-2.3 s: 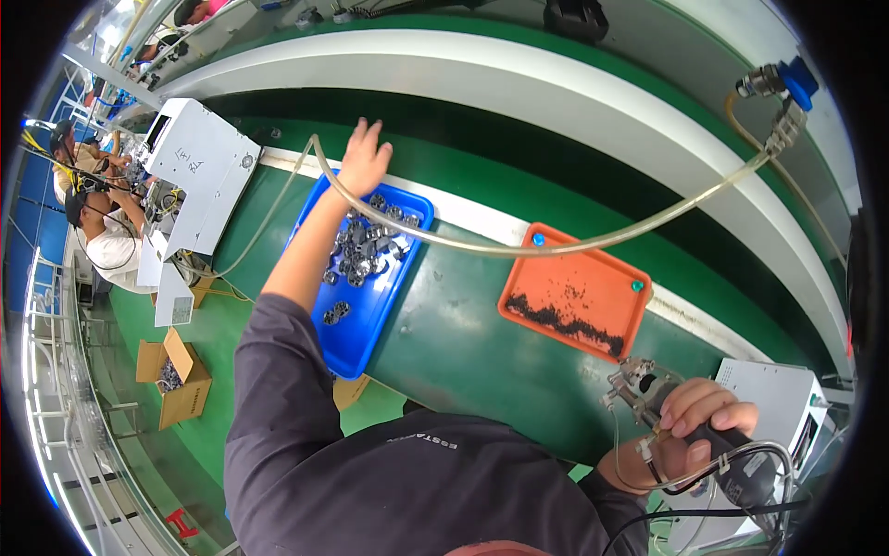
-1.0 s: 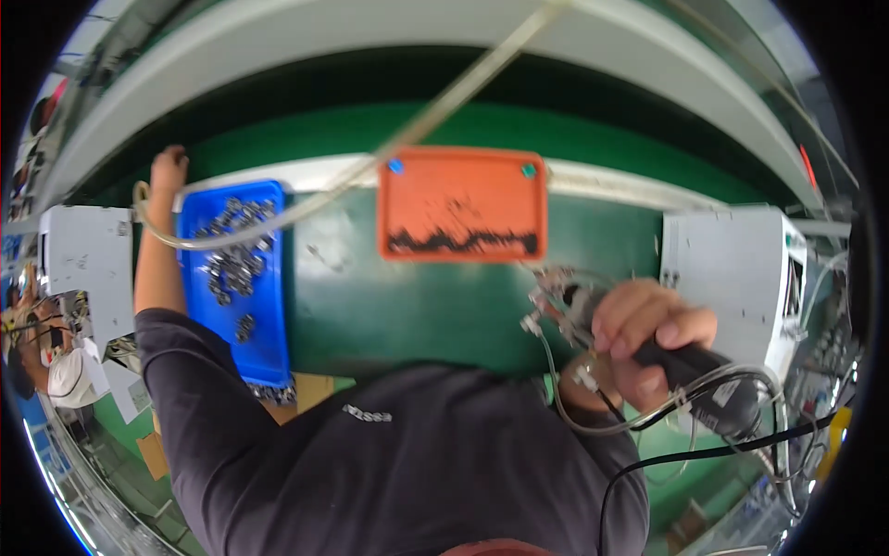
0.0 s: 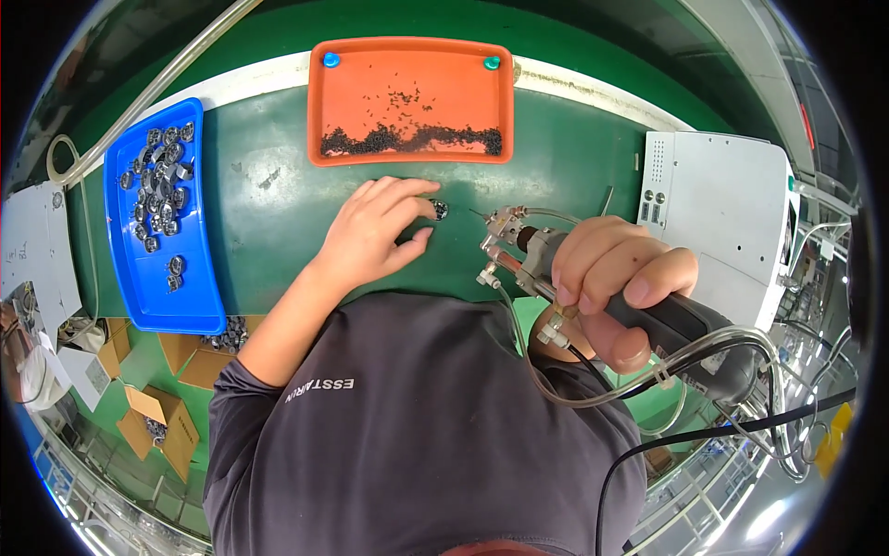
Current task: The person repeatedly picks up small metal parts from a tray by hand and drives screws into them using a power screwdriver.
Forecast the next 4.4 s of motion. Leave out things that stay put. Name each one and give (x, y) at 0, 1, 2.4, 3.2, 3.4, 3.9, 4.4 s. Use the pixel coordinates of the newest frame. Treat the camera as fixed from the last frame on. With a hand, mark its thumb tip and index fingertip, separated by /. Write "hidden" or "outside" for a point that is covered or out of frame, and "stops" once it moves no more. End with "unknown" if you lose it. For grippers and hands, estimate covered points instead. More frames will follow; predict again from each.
power screwdriver with air tubes: (625, 295) (589, 280) (627, 240) (611, 217) (605, 234) (622, 242) (585, 241)
small round metal part: (438, 210) (444, 211) (447, 181) (449, 184) stops
left hand: (430, 233)/(429, 207) (437, 230)/(436, 217) (437, 204)/(442, 190) stops
right hand: (606, 364)/(638, 290) (601, 359)/(614, 284) (596, 263)/(625, 228) (587, 207)/(592, 193) (608, 243)/(604, 207) (688, 302)/(671, 237) (578, 315)/(602, 245)

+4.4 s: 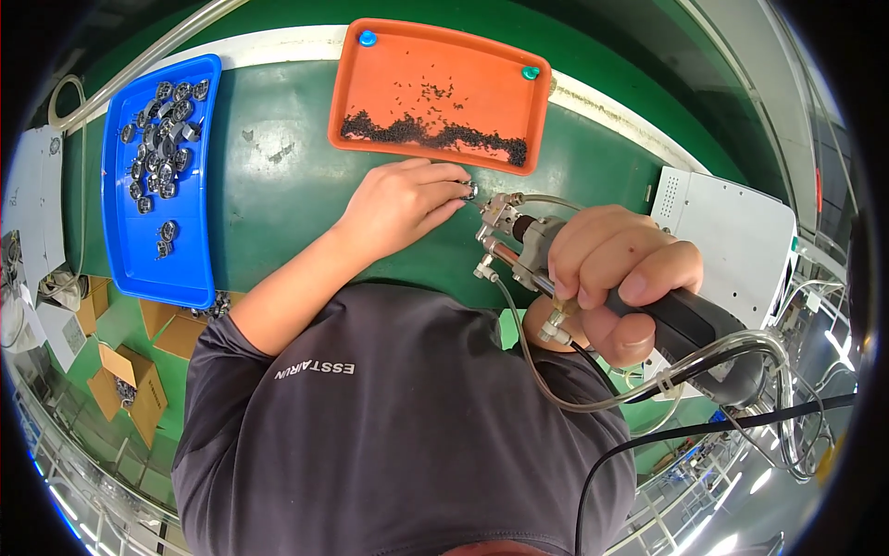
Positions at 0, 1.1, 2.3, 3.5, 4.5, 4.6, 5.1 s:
power screwdriver with air tubes: (621, 281) (668, 327) (672, 277) (638, 267) (638, 281) (630, 276) (630, 310)
small round metal part: (469, 190) (301, 135) hidden hidden hidden hidden hidden
small round metal part: hidden hidden (134, 21) (471, 190) stops
left hand: (455, 203)/(458, 192) (297, 154)/(294, 144) (126, 49)/(117, 40) (461, 206)/(463, 195) (462, 203)/(466, 188) (462, 204)/(466, 187) (466, 223)/(472, 208)
right hand: (604, 350)/(635, 287) (683, 387)/(696, 331) (683, 363)/(690, 288) (647, 329)/(648, 273) (689, 355)/(681, 292) (674, 349)/(674, 288) (655, 419)/(665, 341)

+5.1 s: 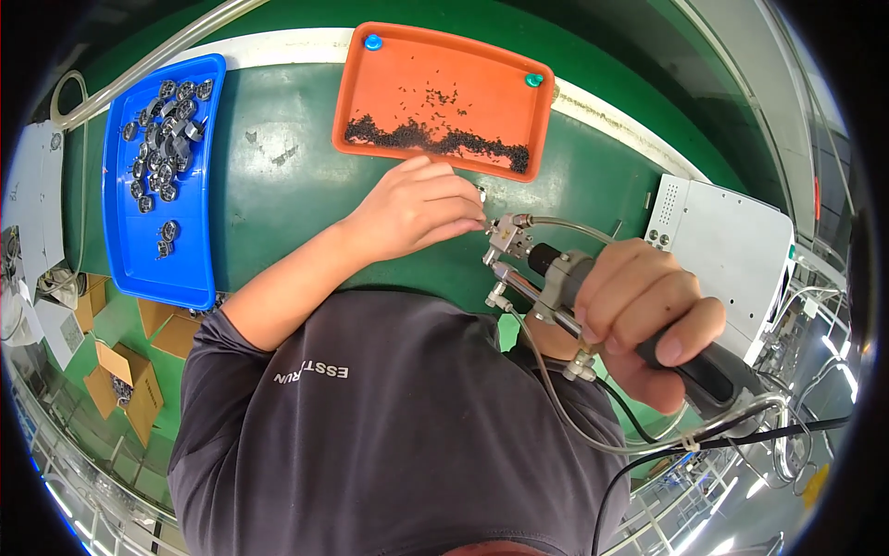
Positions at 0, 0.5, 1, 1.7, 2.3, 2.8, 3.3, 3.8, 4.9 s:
power screwdriver with air tubes: (632, 320) (659, 321) (664, 307) (630, 295) (606, 305) (649, 321) (648, 309) (687, 305) (668, 322)
small round metal part: (479, 197) (479, 197) (477, 195) (479, 199) (472, 195) (157, 128) hidden hidden hidden
small round metal part: hidden hidden hidden hidden hidden hidden hidden (93, 55) (409, 182)
left hand: (469, 229)/(476, 215) (436, 149)/(440, 135) (461, 213)/(472, 200) (464, 212)/(469, 199) (460, 210)/(458, 203) (173, 135)/(166, 132) (128, 45)/(118, 37) (103, 53)/(96, 49) (387, 201)/(387, 188)
right hand: (653, 426)/(665, 350) (677, 409)/(688, 348) (704, 380)/(703, 317) (637, 375)/(652, 303) (567, 346)/(587, 295) (670, 392)/(677, 326) (660, 382)/(672, 330) (648, 399)/(683, 324) (682, 426)/(711, 352)

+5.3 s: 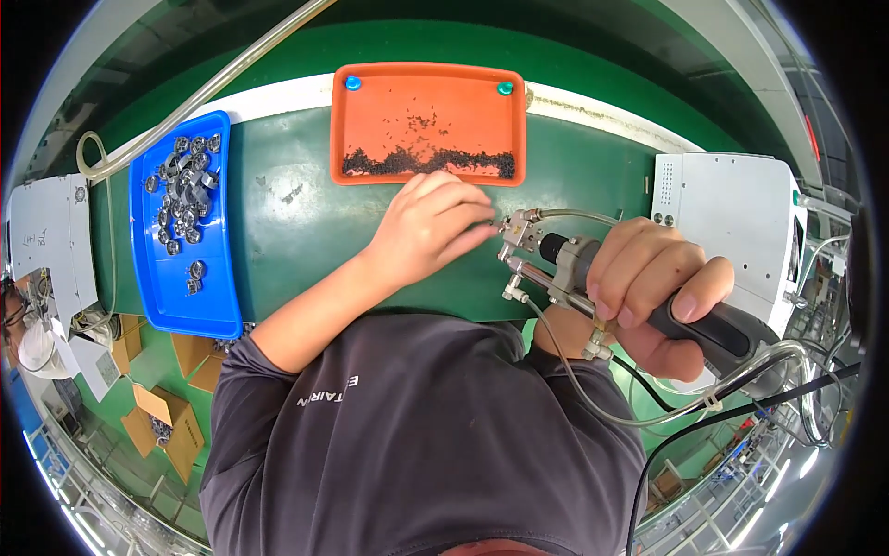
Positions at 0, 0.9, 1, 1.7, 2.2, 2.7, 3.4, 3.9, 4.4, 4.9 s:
power screwdriver with air tubes: (645, 292) (641, 271) (646, 270) (609, 249) (606, 252) (590, 242) (624, 249) (631, 254) stops
small round metal part: (416, 206) (453, 216) (453, 216) (466, 212) (468, 213) (469, 212) (470, 210) (469, 210) hidden hidden
left hand: (480, 231)/(485, 211) (418, 180)/(417, 166) (439, 225)/(436, 213) (460, 229)/(462, 218) stops
right hand: (676, 397)/(687, 310) (648, 361)/(666, 283) (660, 355)/(676, 281) (652, 321)/(651, 252) (624, 323)/(633, 255) (566, 266)/(581, 229) (681, 307)/(669, 249) (686, 322)/(673, 256) (701, 317)/(680, 255) (699, 320)/(680, 251)

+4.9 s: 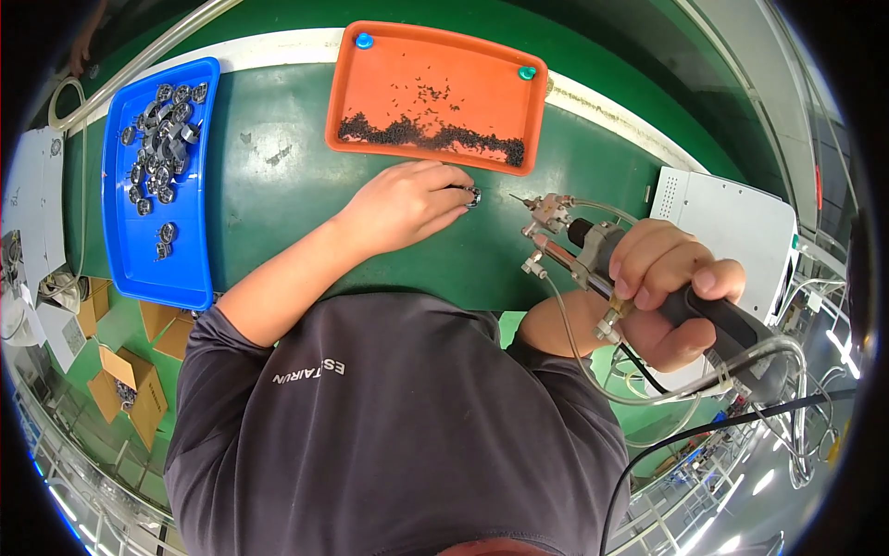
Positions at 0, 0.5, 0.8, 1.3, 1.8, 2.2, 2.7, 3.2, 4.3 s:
power screwdriver with air tubes: (657, 282) (655, 282) (644, 286) (660, 299) (663, 289) (653, 279) (644, 315) (663, 290) (628, 283)
right hand: (706, 355)/(702, 288) (712, 358)/(702, 294) (698, 369)/(700, 300) (704, 387)/(707, 319) (701, 357)/(701, 296) (704, 352)/(700, 291) (681, 418)/(692, 343) (695, 368)/(699, 307) (628, 380)/(644, 302)

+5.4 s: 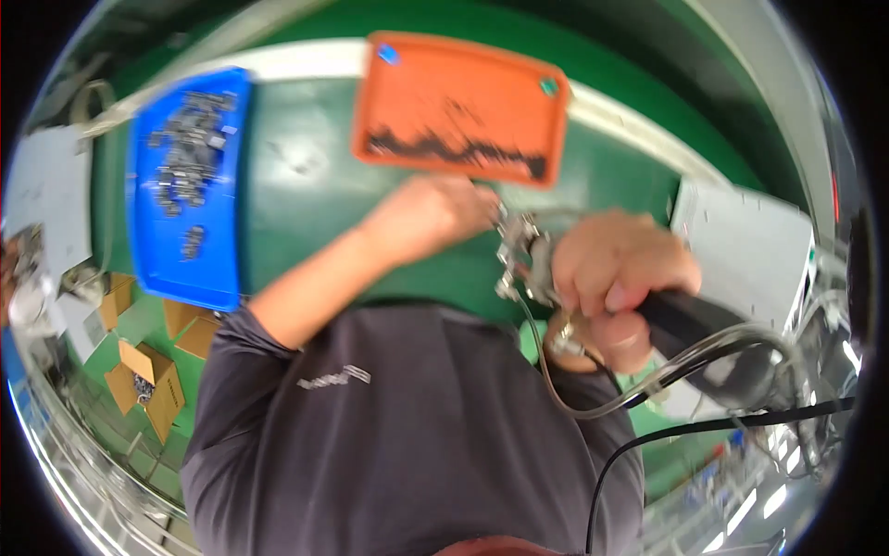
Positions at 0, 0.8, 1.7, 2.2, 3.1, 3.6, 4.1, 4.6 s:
power screwdriver with air tubes: (628, 292) (678, 322) (691, 311) (667, 290) (659, 291) (663, 270) (656, 282) (649, 292)
small round metal part: (497, 210) (208, 19) hidden hidden hidden hidden hidden hidden
small round metal part: hidden (132, 32) (507, 213) stops
left hand: (484, 225)/(487, 215) (200, 96)/(193, 87) (484, 228)/(487, 217) (494, 228)/(500, 216) stops
right hand: (616, 377)/(629, 311) (678, 372)/(698, 321) (716, 386)/(729, 322) (669, 352)/(689, 301) (664, 361)/(683, 303) (662, 273)/(660, 246) unknown

